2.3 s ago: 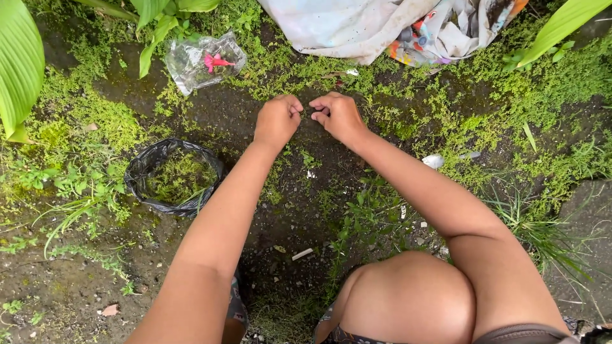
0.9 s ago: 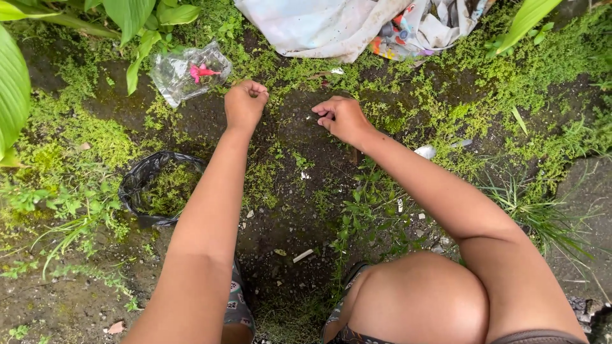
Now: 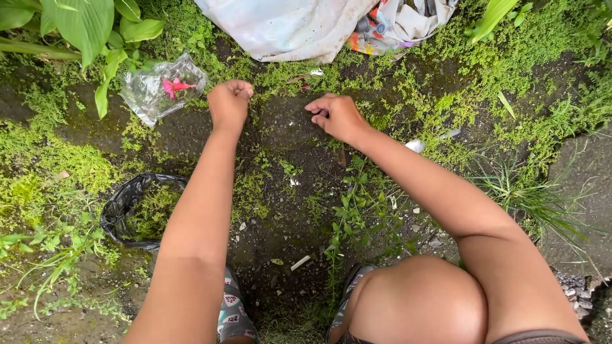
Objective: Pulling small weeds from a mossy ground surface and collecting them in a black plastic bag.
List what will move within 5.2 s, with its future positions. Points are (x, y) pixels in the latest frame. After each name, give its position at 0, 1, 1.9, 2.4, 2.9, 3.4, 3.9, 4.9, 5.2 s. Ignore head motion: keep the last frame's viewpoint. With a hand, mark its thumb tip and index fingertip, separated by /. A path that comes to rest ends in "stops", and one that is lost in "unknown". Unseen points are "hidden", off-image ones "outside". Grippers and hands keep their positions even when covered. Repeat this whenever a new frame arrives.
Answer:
dry brown leaf: (297, 78) (297, 78) (297, 78) (297, 78) (297, 78) (297, 78) hidden hidden (246, 85)
clump of small green weeds: (278, 76) (278, 76) (278, 76) (278, 76) (278, 76) (278, 76) (278, 76) (264, 71) (240, 66)
left hand: (250, 91)/(252, 90) (250, 92)/(254, 91) (278, 89)/(278, 86) (254, 81)/(255, 78) (231, 72)/(232, 70) (240, 84)/(240, 82) (227, 81)/(226, 79) (223, 82)/(223, 79) (209, 81)/(210, 80)
right hand: (315, 121)/(309, 112) (320, 112)/(316, 102) (328, 92)/(324, 84) (316, 88)/(311, 78) (326, 72)/(323, 71) (311, 81)/(308, 77) (276, 83)/(275, 82) (257, 61)/(251, 63) (229, 56)/(227, 51)

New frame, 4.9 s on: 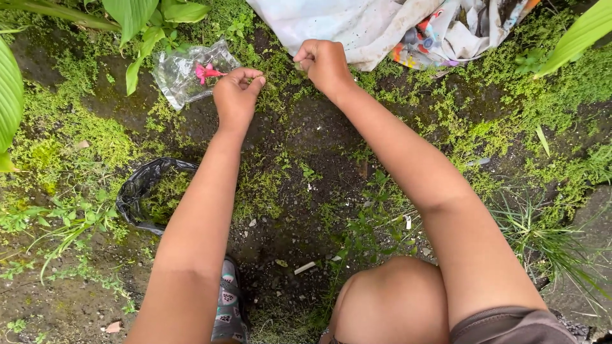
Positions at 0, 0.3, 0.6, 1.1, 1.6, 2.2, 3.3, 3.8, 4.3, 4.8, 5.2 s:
dry brown leaf: hidden (284, 84) (286, 71) (308, 97) (290, 98) (290, 98) (302, 85) (333, 94) (331, 115) (357, 123) (343, 110)
clump of small green weeds: (299, 69) (277, 60) (281, 46) (315, 76) (321, 79) (280, 64) (311, 60) (329, 82) (337, 96) (360, 100) (385, 79)
left hand: (262, 78)/(263, 76) (248, 75)/(249, 74) (235, 72)/(236, 68) (248, 74)/(249, 72) (258, 73)/(259, 71) (235, 79)/(236, 78) (258, 74)/(259, 72) (281, 74)/(283, 72) (326, 107)/(328, 95) (362, 132)/(361, 126) (344, 119)/(351, 117)
right hand: (301, 61)/(294, 63) (275, 54)/(274, 48) (280, 27)/(280, 25) (318, 69)/(312, 73) (324, 74)/(321, 74) (281, 56)/(274, 52) (318, 47)/(308, 47) (336, 74)/(332, 66) (355, 85)/(354, 77) (374, 91)/(372, 80) (406, 78)/(406, 62)

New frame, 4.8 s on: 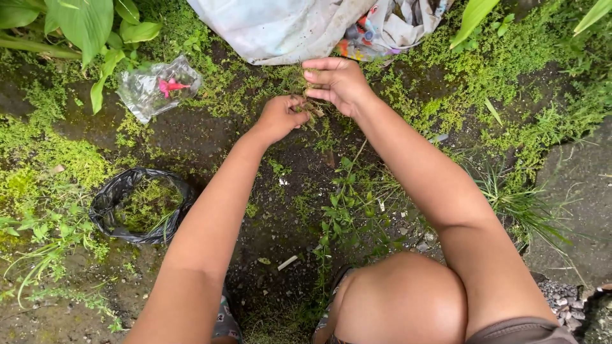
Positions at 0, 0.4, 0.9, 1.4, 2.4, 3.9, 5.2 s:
dry brown leaf: (308, 111) (293, 100) hidden hidden (277, 81) stops
clump of small green weeds: (306, 89) (322, 65) (295, 85) (266, 96) (140, 142) (118, 209) hidden
left hand: (310, 116)/(309, 111) (290, 105)/(296, 103) (282, 82)/(278, 79) (260, 86)/(258, 84) (134, 143)/(138, 133) (102, 205)/(111, 197) (151, 173)/(155, 168)
right hand: (306, 73)/(305, 64) (331, 57)/(329, 44) (305, 81)/(302, 72) (268, 93)/(264, 81) (129, 130)/(121, 126) (124, 194)/(106, 185) (170, 182)/(164, 177)

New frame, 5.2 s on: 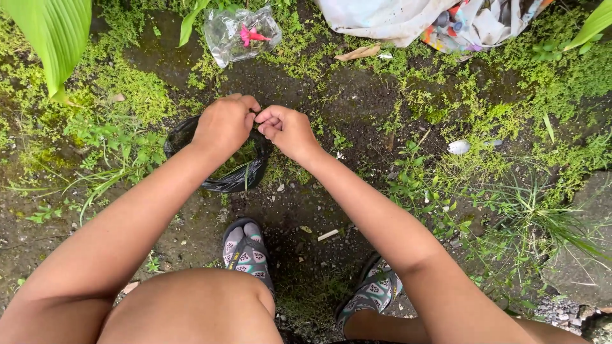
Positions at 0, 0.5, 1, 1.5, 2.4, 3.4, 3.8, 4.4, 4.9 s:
small green weed sprigs: hidden hidden hidden hidden (272, 48) (287, 30) (291, 22) (292, 29) hidden
left hand: (248, 116)/(252, 112) (273, 108)/(280, 98) (290, 99)/(297, 92) (290, 68)/(304, 57) (253, 36)/(259, 30) (278, 37)/(284, 28) (296, 32)/(298, 16) (290, 30)/(298, 23) (289, 60)/(294, 51)
right hand: (263, 129)/(258, 122) (284, 116)/(278, 103) (297, 108)/(294, 93) (310, 80)/(308, 66) (277, 49)/(278, 40) (294, 29)/(291, 23) (297, 22)/(294, 12) (310, 61)/(300, 62) (312, 42)/(312, 41)

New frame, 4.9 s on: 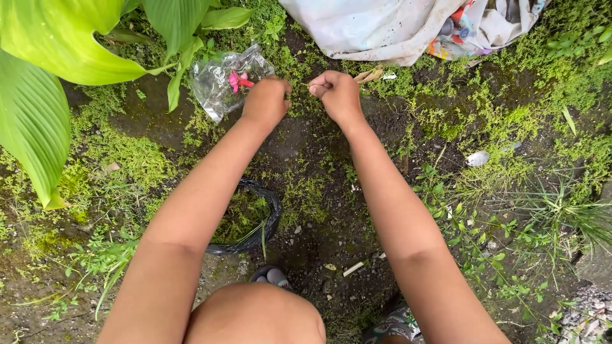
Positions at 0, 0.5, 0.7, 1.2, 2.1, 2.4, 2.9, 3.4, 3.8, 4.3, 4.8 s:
small green weed sprigs: hidden hidden hidden (273, 78) (274, 74) (275, 72) (261, 71) (270, 72) (269, 75) (290, 86) (300, 89)
left hand: (285, 105)/(290, 95) (286, 101)/(293, 99) (278, 92)/(287, 91) (281, 80)/(288, 76) (286, 80)/(293, 91) (284, 68)/(291, 70) (269, 69)/(273, 70) (280, 71)/(283, 71) (279, 75)/(283, 74) (289, 82)/(292, 85) (295, 86)/(298, 82)
right hand: (309, 88)/(308, 86) (317, 83)/(314, 79) (317, 83)/(314, 79) (307, 94)/(304, 93) (316, 88)/(315, 85) (314, 91)/(312, 90) (282, 98)/(278, 99) (291, 88)/(291, 90) (305, 81)/(306, 83) (316, 82)/(316, 82) (298, 98)/(300, 81)

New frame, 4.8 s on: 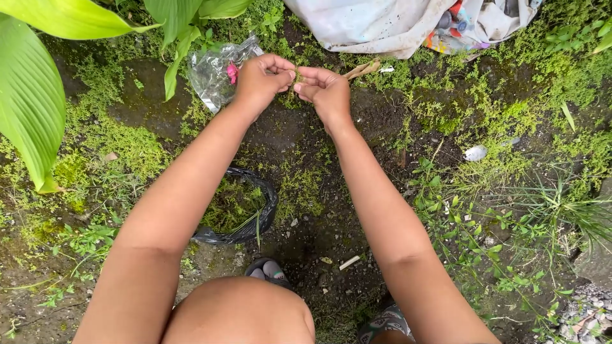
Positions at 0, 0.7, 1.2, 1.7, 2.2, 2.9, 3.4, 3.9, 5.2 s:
small green weed sprigs: (296, 77) (273, 105) (226, 151) hidden hidden hidden hidden hidden hidden
thin green weed sprig: hidden hidden hidden hidden hidden hidden (304, 86) (311, 78) (330, 85)
left hand: (292, 75)/(294, 70) (267, 102)/(269, 99) (220, 152)/(222, 147) (222, 165)/(222, 165) (259, 124)/(263, 123) (284, 100)/(290, 93) (293, 97)/(295, 91) (288, 93)/(293, 93) (294, 92)/(297, 92)
right hand: (295, 87)/(297, 70) (276, 106)/(276, 99) (233, 155)/(230, 144) (233, 183)/(227, 172) (281, 139)/(276, 128) (329, 93)/(327, 78) (308, 88)/(305, 76) (311, 74)/(310, 70) (333, 77)/(335, 69)

